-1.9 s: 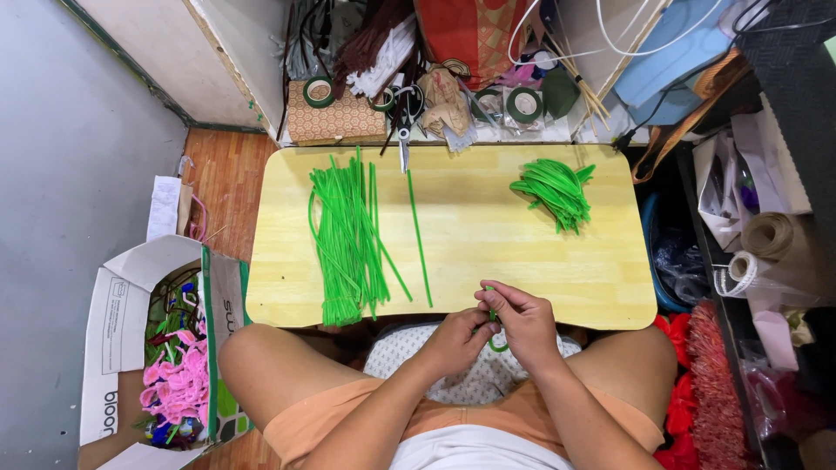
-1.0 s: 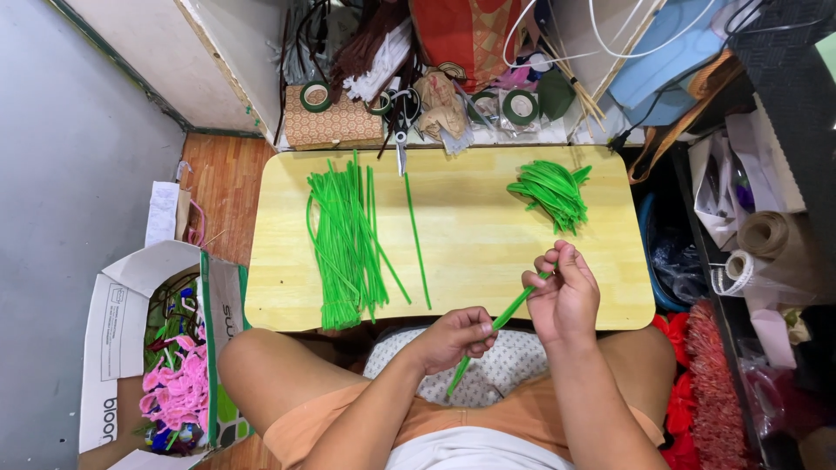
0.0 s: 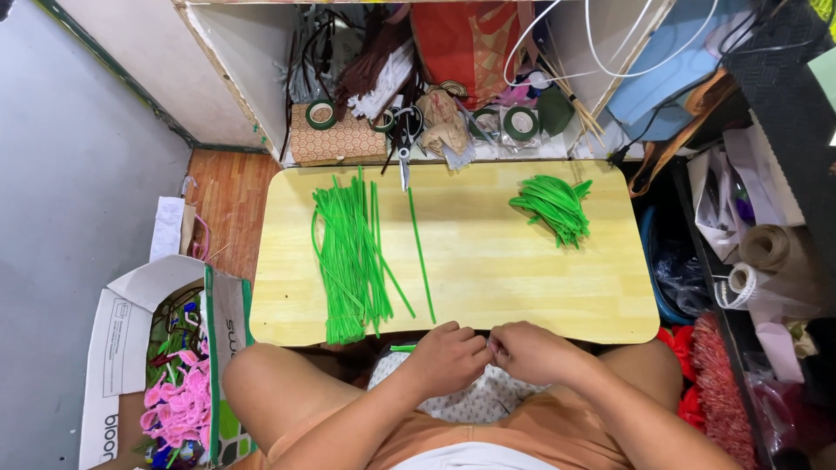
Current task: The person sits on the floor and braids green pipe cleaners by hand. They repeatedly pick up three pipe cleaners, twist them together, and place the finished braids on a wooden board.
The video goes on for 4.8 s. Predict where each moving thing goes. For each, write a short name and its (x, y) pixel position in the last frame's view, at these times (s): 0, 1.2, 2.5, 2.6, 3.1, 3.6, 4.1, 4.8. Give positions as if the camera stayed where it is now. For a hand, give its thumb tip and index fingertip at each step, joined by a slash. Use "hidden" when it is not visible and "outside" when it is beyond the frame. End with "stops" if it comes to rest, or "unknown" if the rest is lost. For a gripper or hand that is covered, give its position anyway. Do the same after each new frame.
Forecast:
green pipe cleaner braid: (481, 347) (482, 335) (493, 329) (492, 328) (490, 327) (486, 369) (506, 361) (521, 377)
left hand: (485, 358)/(487, 350) (476, 332)/(464, 336) (492, 335)/(474, 339) (488, 333)/(472, 338) (489, 328)/(487, 337) (499, 330)/(496, 350) (501, 324)/(500, 334) (498, 337)/(493, 335)
right hand: (499, 353)/(501, 360) (477, 328)/(483, 336) (492, 329)/(491, 333) (490, 328)/(491, 333) (507, 326)/(500, 328) (509, 331)/(504, 330) (502, 336)/(503, 322) (509, 348)/(504, 353)

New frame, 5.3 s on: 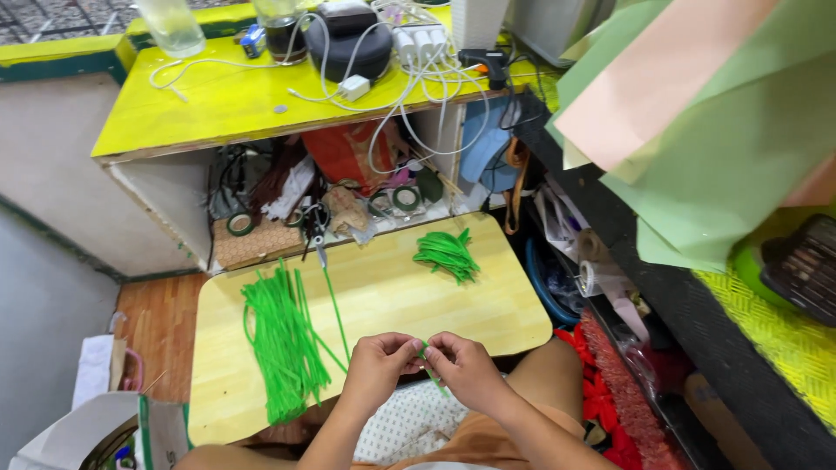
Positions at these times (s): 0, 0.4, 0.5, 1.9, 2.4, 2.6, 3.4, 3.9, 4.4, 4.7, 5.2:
green pipe cleaner braid: (428, 366) (480, 359) (483, 355) (499, 375) (485, 345) (477, 335) (474, 321) (460, 311) (452, 311) (453, 323) (447, 351)
left hand: (421, 341)/(424, 347) (460, 325)/(463, 333) (464, 322)/(467, 327) (481, 340)/(482, 341) (452, 314)/(454, 311) (442, 307)/(443, 305) (437, 299)/(422, 282) (473, 348)/(498, 308) (465, 347)/(487, 300) (482, 345)/(484, 317) (459, 350)/(459, 362)
right hand: (425, 349)/(424, 358) (469, 335)/(465, 339) (473, 331)/(469, 338) (493, 354)/(486, 360) (491, 346)/(486, 352) (496, 349)/(490, 354) (504, 341)/(501, 348) (492, 333)/(489, 321) (492, 325)/(492, 312) (490, 325)/(488, 323) (470, 349)/(469, 344)

